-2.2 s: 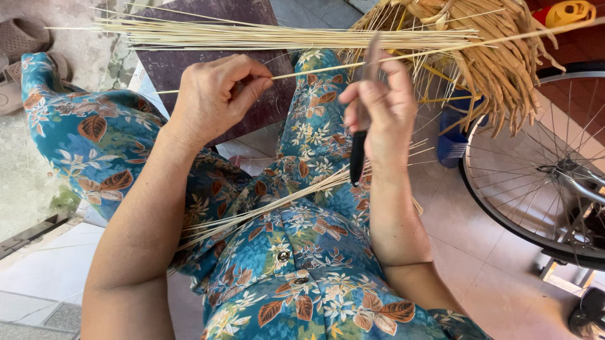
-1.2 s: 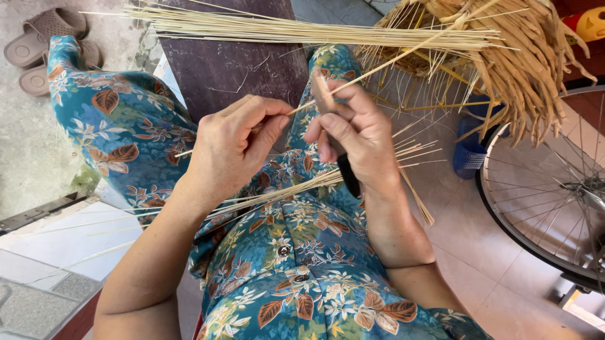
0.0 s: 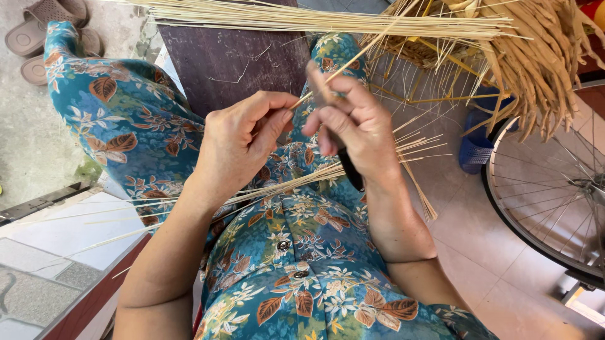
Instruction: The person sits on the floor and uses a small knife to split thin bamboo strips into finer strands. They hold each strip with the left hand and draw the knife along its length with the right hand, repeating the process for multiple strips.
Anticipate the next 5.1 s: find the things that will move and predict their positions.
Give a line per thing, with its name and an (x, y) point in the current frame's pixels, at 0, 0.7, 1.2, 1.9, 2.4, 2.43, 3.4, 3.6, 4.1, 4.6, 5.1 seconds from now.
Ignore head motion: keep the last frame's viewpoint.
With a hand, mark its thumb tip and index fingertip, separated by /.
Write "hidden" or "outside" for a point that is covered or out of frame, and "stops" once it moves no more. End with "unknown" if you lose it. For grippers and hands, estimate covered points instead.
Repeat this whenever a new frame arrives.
small black-handled knife: (334, 130) (345, 126) (319, 144) (380, 111) (331, 134) (337, 132) (378, 112) (376, 114) (362, 115) (367, 113) (389, 108)
thin bamboo strip: (326, 80) (349, 72) (333, 81) (365, 72) (344, 71) (346, 70) (362, 75) (366, 71) (351, 79) (345, 83) (356, 77)
left hand: (286, 116)/(290, 105) (278, 129)/(277, 122) (284, 126)/(281, 117) (277, 133)/(274, 126) (278, 125)/(276, 120) (278, 126)/(276, 121) (265, 136)/(263, 131) (273, 134)/(270, 130) (261, 144)/(262, 141) (249, 159)/(248, 130) (220, 150)/(224, 139)
right hand: (324, 108)/(322, 81) (336, 102)/(334, 78) (312, 121)/(307, 91) (379, 78)/(374, 54) (319, 109)/(312, 89) (326, 104)/(319, 85) (381, 76)/(376, 55) (372, 85)/(370, 59) (359, 86)/(353, 71) (365, 84)/(362, 63) (393, 72)/(389, 52)

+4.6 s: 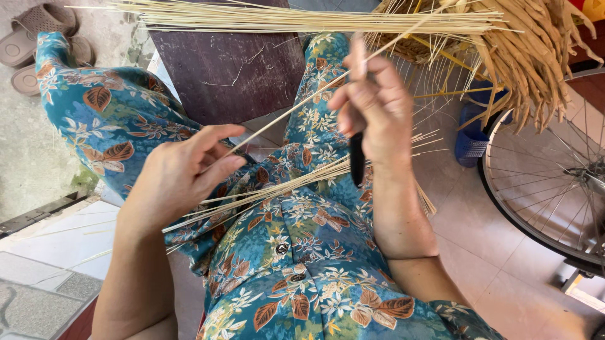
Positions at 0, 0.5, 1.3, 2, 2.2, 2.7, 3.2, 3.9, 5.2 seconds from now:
small black-handled knife: (356, 111) (378, 106) (367, 109) (387, 114) (318, 140) (356, 112) (422, 102) (337, 130) (336, 128)
thin bamboo strip: (333, 82) (343, 76) (345, 74) (271, 56) (305, 73) (332, 79) (319, 104) (327, 78) (327, 76)
left hand: (240, 162)/(238, 134) (210, 154)/(214, 143) (235, 145)/(242, 138) (222, 133)/(234, 129) (244, 144)/(256, 141) (229, 156)/(242, 150) (210, 160)/(218, 150) (227, 144)/(238, 135) (234, 141)/(241, 133)
right hand: (353, 82)/(350, 62) (381, 69)/(377, 49) (367, 73)/(360, 56) (389, 78)/(387, 44) (302, 124)/(291, 82) (350, 78)/(342, 61) (443, 62)/(446, 40) (324, 99)/(316, 77) (321, 99)/(312, 76)

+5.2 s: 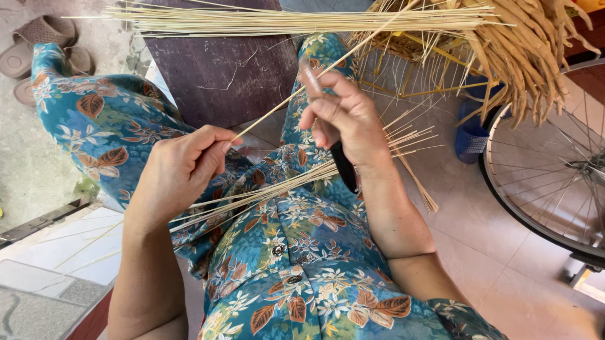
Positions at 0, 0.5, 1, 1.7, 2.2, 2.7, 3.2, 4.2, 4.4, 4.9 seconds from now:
small black-handled knife: (329, 128) (400, 102) (340, 134) (327, 139) (349, 130) (410, 128) (383, 128) (319, 143) stops
thin bamboo strip: (317, 77) (311, 99) (295, 102) (291, 108) (312, 105) (287, 136) (290, 166) hidden hidden hidden
thin bamboo strip: hidden hidden hidden hidden hidden hidden hidden hidden (275, 11) outside
left hand: (226, 146)/(233, 137) (202, 157)/(211, 150) (225, 152)/(232, 145) (296, 271)/(321, 223) (310, 143)/(302, 81) (266, 147)/(267, 144) (291, 139)/(287, 116) (255, 15)/(257, 15) (250, 4)/(254, 5) outside/(233, 1)
right hand: (312, 100)/(303, 77) (410, 66)/(409, 43) (332, 109)/(325, 75) (314, 111)/(300, 91) (346, 96)/(337, 71) (428, 86)/(432, 57) (389, 94)/(382, 74) (309, 114)/(295, 104) (309, 113)/(295, 102) (307, 106)/(300, 85)

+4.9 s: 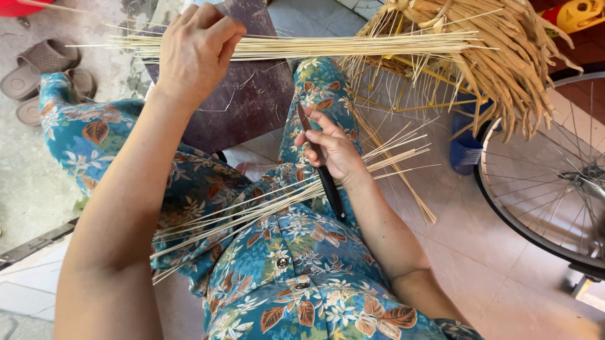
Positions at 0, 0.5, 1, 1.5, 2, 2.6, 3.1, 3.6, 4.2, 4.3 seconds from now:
small black-handled knife: (320, 162) (314, 164) (354, 134) (428, 134) (312, 165) (409, 130) (323, 170) (348, 147) (424, 133) (388, 143)
thin bamboo strip: (203, 30) (248, 138) (255, 142) (166, 144) (299, 130) (221, 148) (231, 159) (247, 154) (176, 161) (198, 162)
left hand: (236, 34)/(235, 35) (237, 143)/(234, 140) (202, 174)/(200, 169) (126, 178)/(122, 171) (246, 163)/(242, 156) (170, 173)/(165, 168) (226, 163)/(222, 157) (219, 173)/(216, 165) (172, 169)/(170, 164) (197, 165)/(195, 160)
right hand: (305, 128)/(298, 108) (304, 148)/(299, 104) (352, 106)/(351, 81) (445, 93)/(457, 68) (299, 148)/(293, 120) (420, 98)/(424, 78) (313, 154)/(306, 119) (341, 125)/(336, 103) (441, 99)/(448, 72) (394, 113)/(392, 83)

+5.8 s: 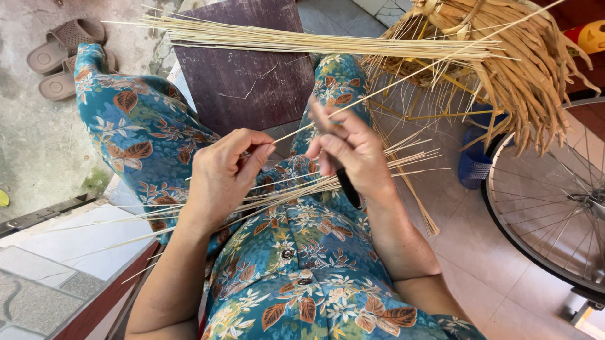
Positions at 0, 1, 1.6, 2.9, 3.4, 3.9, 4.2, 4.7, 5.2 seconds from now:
small black-handled knife: (334, 154) (373, 132) (344, 144) (438, 124) (355, 137) (314, 160) (317, 156) (329, 152) (323, 153)
thin bamboo strip: (369, 96) (361, 98) (338, 105) (308, 82) (360, 91) (360, 83) (358, 82) (355, 89) (354, 91)
left hand: (269, 148)/(267, 142) (257, 150)/(253, 145) (259, 150)/(254, 146) (245, 138)/(246, 130) (275, 141)/(278, 135) (284, 135)/(283, 130) (287, 138)/(286, 133) (287, 141)/(286, 138) (282, 142)/(283, 140)
right hand: (324, 138)/(320, 111) (368, 109)/(364, 88) (335, 126)/(333, 97) (456, 90)/(481, 59) (345, 116)/(342, 85) (300, 147)/(293, 119) (306, 144)/(299, 121) (320, 135)/(315, 113) (312, 138)/(312, 122)

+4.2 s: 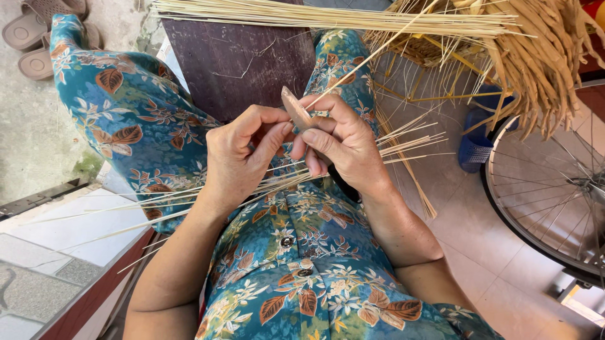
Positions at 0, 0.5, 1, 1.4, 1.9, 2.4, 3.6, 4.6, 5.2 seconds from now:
small black-handled knife: (319, 144) (332, 140) (326, 141) (336, 138) (330, 140) (334, 138) (350, 127) (374, 114) (369, 119)
thin bamboo strip: (364, 62) (361, 70) (360, 72) (363, 70) (364, 78) (364, 78) (359, 82) (356, 79) (319, 67)
left hand: (287, 124)/(286, 119) (286, 128)/(286, 124) (281, 128)/(282, 126) (277, 130)/(279, 129) (280, 136)/(280, 136) (276, 144)/(274, 142) (255, 143)/(254, 143) (245, 144)/(244, 144) (256, 132)/(259, 126)
right hand: (307, 130)/(300, 106) (322, 121)/(317, 98) (314, 124)/(313, 107) (327, 121)/(329, 96) (321, 123)/(317, 110) (328, 121)/(320, 108) (343, 107)/(344, 88) (375, 90)/(381, 66) (362, 103)/(355, 88)

